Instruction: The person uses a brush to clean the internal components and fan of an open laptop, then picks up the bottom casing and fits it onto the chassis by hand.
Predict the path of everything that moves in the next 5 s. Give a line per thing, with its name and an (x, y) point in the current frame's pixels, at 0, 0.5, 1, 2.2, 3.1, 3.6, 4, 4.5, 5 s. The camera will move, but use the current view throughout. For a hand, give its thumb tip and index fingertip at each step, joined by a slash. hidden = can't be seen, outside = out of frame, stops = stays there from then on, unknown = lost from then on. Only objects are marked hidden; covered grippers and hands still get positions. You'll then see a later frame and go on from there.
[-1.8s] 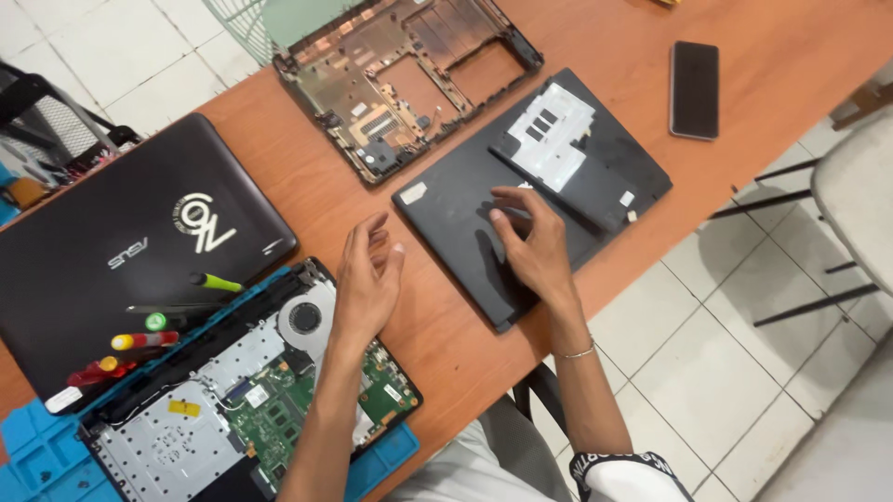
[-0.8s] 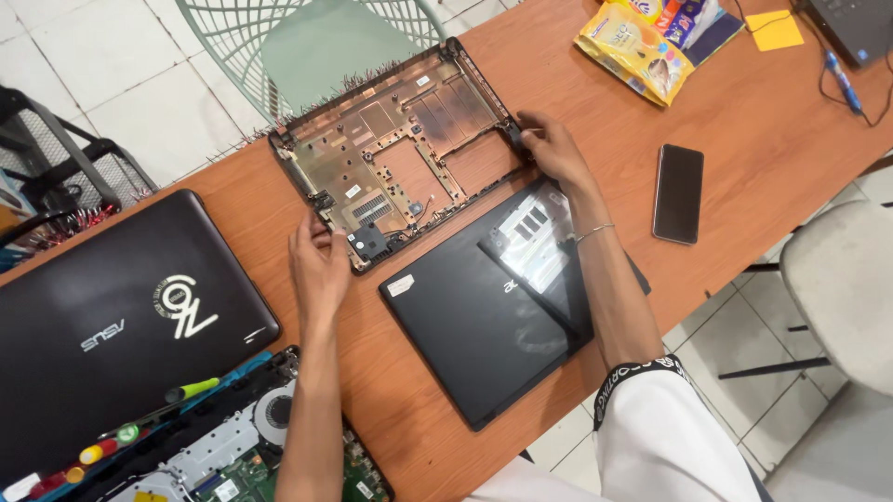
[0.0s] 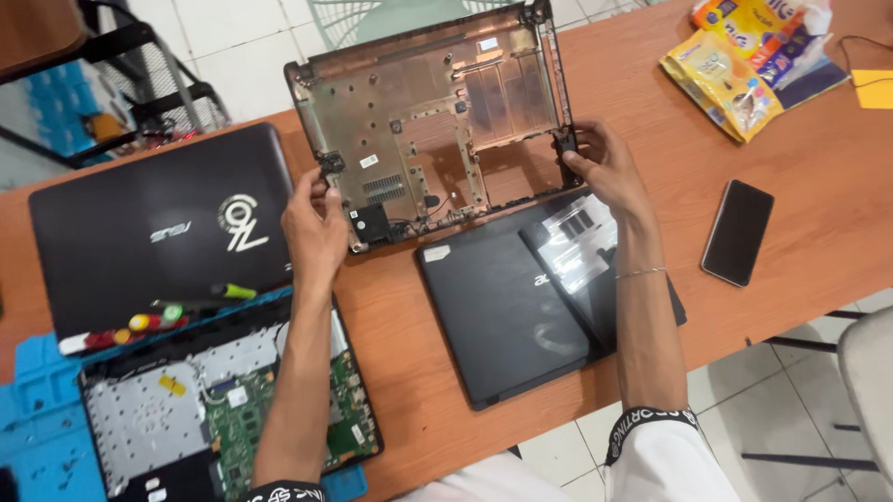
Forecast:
black laptop bottom casing: (435, 128) (421, 152) (441, 225) (327, 492) (223, 473) (226, 441) (228, 431) stops
left hand: (333, 189)/(326, 169) (292, 230)/(289, 215) (268, 287)/(288, 268) outside/(141, 463) outside outside/(73, 463) (116, 488)/(86, 450) (123, 484)/(94, 448) (123, 482)/(98, 449)
right hand: (561, 152)/(563, 123) (565, 198)/(577, 151) (629, 228)/(573, 202) (483, 467)/(495, 364) (336, 398)/(342, 335) (335, 371)/(340, 310) (336, 361)/(341, 302) (332, 363)/(329, 308) (331, 358)/(333, 308)

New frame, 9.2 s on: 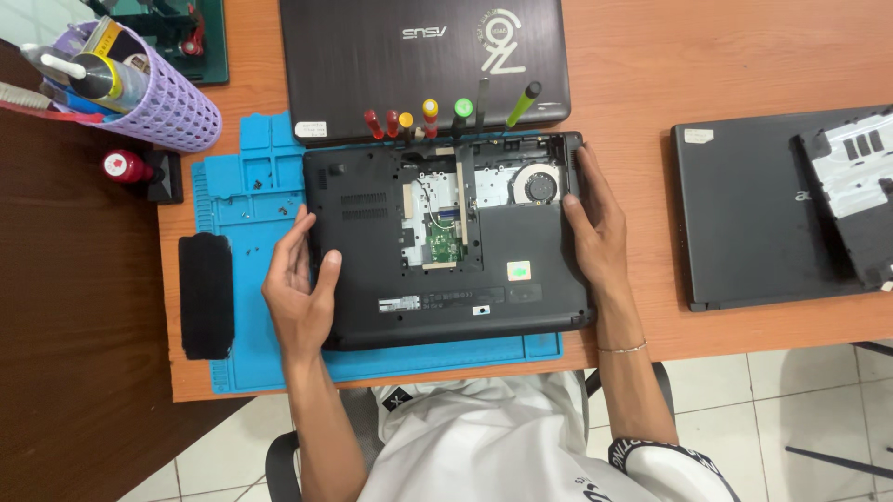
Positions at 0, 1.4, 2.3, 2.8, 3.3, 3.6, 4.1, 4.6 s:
black laptop bottom casing: (448, 240) (428, 236) (449, 297) (421, 288) (397, 322) (367, 295) (445, 318) (452, 287)
left hand: (336, 253)/(313, 217) (302, 261)/(276, 232) (356, 251)/(364, 239) (301, 309)/(313, 302) (246, 306)/(280, 291) (225, 339)/(252, 323) (268, 304)/(289, 273) (293, 277)/(299, 249)
right hand: (566, 199)/(583, 152) (564, 219)/(574, 172) (568, 234)/(546, 148) (517, 216)/(503, 181) (444, 205)/(435, 173) (479, 261)/(454, 216) (532, 239)/(490, 204) (643, 184)/(587, 186)

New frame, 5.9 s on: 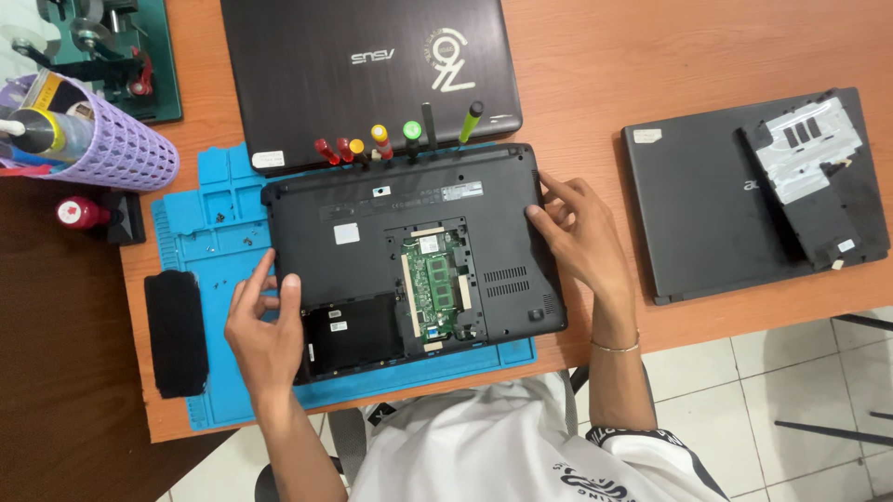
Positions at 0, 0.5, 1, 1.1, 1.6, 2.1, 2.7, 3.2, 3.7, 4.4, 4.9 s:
left hand: (295, 279)/(271, 250) (323, 273)/(277, 262) (314, 268)/(272, 261) (311, 256)/(267, 244) (261, 204)/(269, 225) (259, 177)/(271, 210) (282, 154)/(283, 186) (326, 163)/(323, 195) (289, 158)/(297, 189) (260, 169)/(285, 209) (316, 162)/(311, 179)
right hand: (531, 212)/(540, 172) (524, 213)/(538, 168) (522, 206)/(545, 171) (521, 192)/(541, 162) (543, 131)/(522, 142) (530, 131)/(517, 154) (534, 133)/(521, 155) (529, 149)/(514, 160) (526, 147)/(514, 164) (526, 139)/(522, 164) (526, 141)/(515, 162)

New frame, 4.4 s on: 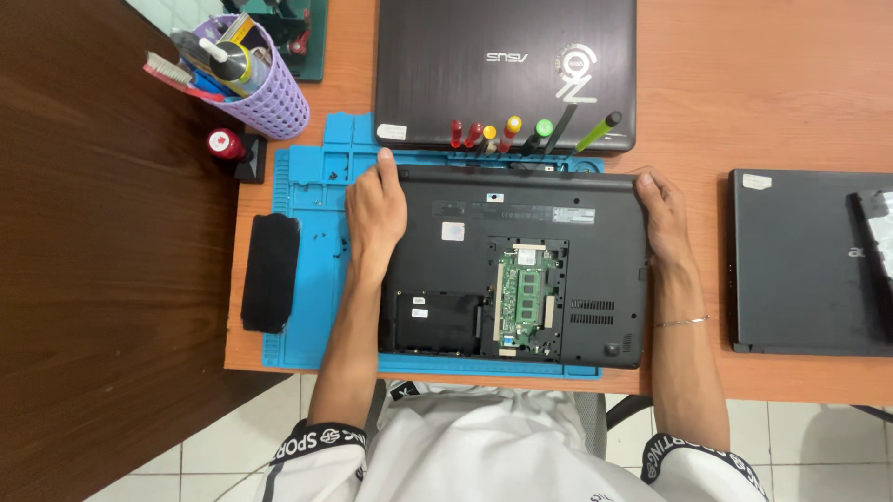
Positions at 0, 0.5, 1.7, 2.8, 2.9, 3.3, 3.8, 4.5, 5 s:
left hand: (386, 150)/(393, 190) (443, 153)/(430, 168) (535, 171)/(510, 188) (637, 191)/(606, 202) (652, 191)/(619, 203) (666, 188)/(631, 203) (662, 185)/(626, 203) (665, 187)/(643, 189) (608, 290)/(622, 235)
right hand: (640, 169)/(628, 192) (637, 171)/(619, 189) (635, 179)/(620, 197) (636, 256)/(624, 254) (637, 257)/(625, 253) (639, 251)/(626, 249) (618, 290)/(637, 304) (619, 289)/(629, 297) (622, 313)/(620, 288)

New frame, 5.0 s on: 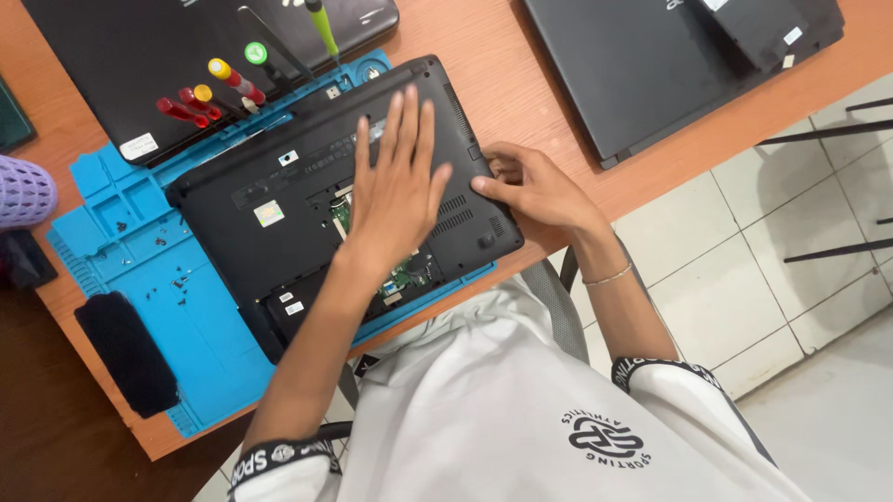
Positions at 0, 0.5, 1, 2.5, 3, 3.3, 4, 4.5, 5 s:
black laptop bottom casing: (345, 209) (339, 212) (335, 214) (343, 210) (337, 215) (330, 221) (326, 211) stops
left hand: (450, 168)/(425, 104) (488, 265)/(452, 199) (481, 269)/(482, 225) (307, 308)/(282, 292) (259, 321)/(232, 311) (241, 291)/(213, 288) (179, 242)/(203, 245) (146, 213)/(193, 215) (147, 194)/(195, 210)
right hand: (466, 183)/(461, 159) (464, 189)/(458, 161) (474, 203)/(456, 156) (435, 154)/(478, 146) (411, 158)/(441, 114) (282, 222)/(242, 156) (148, 157)/(199, 150) (146, 162)/(202, 162) (130, 165)/(200, 173)

